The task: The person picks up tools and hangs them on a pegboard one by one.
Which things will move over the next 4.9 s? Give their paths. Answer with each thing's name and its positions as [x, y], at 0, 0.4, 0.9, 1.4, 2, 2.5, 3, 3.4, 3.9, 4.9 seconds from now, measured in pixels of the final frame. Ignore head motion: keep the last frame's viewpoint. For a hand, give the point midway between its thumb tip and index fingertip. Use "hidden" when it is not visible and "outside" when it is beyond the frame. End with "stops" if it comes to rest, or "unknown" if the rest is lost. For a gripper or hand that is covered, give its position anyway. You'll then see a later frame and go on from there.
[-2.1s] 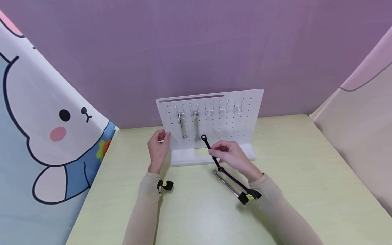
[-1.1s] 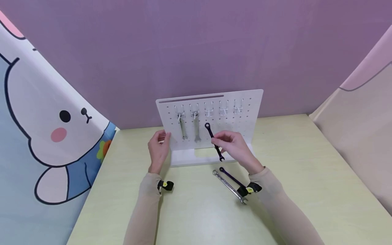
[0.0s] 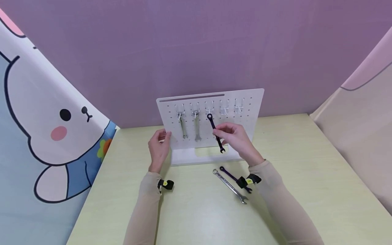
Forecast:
small black wrench: [216, 133] [216, 133] [216, 132] [215, 131] [215, 128] [213, 126] [211, 124] stops
right hand: [213, 131] [213, 130] [212, 130] [212, 128] [213, 124] [211, 123] [210, 124] [210, 125] [210, 127] [213, 138]

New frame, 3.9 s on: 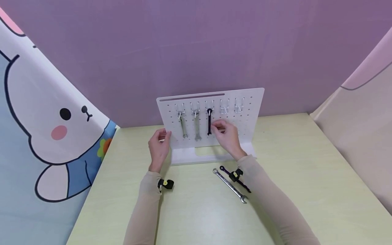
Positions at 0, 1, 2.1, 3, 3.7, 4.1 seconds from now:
right hand: [210, 126] [213, 138] [215, 158] [223, 182] [222, 186] [222, 191]

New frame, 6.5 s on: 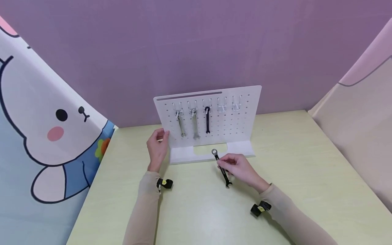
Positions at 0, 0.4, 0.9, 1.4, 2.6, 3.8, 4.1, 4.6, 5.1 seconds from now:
large silver wrench: [222, 168] [223, 165] [232, 151] [231, 143] [229, 131] [226, 129] stops
right hand: [217, 164] [219, 158] [230, 144] [230, 137] [227, 124] [224, 120] stops

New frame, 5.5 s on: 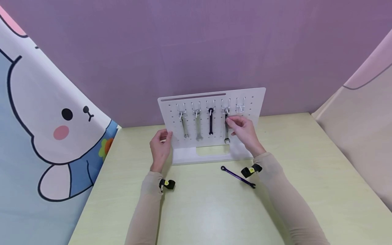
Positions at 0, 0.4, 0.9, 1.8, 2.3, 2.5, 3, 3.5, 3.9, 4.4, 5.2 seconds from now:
right hand: [226, 120] [226, 121] [226, 122] [227, 123] [227, 128] [227, 130] [227, 137] [226, 143] [227, 147] [228, 153] [231, 166]

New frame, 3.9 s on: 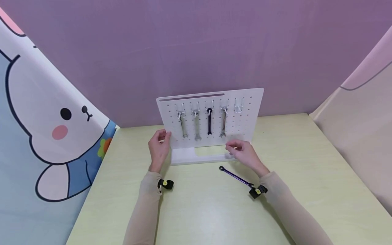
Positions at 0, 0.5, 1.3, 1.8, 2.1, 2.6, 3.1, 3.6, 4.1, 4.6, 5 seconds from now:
right hand: [226, 147] [226, 153] [229, 166] [229, 172] [228, 175] [228, 175] [229, 176] [227, 177] [227, 178] [228, 173] [226, 168]

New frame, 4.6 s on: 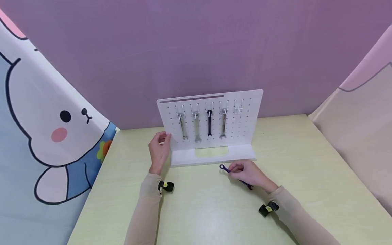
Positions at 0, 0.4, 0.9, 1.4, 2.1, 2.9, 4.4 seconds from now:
dark purple wrench: [236, 177] [235, 174] [237, 170] [237, 165] [237, 159] [238, 149] [243, 133]
right hand: [229, 174] [227, 170] [230, 164] [233, 160] [234, 153] [236, 144] [241, 127]

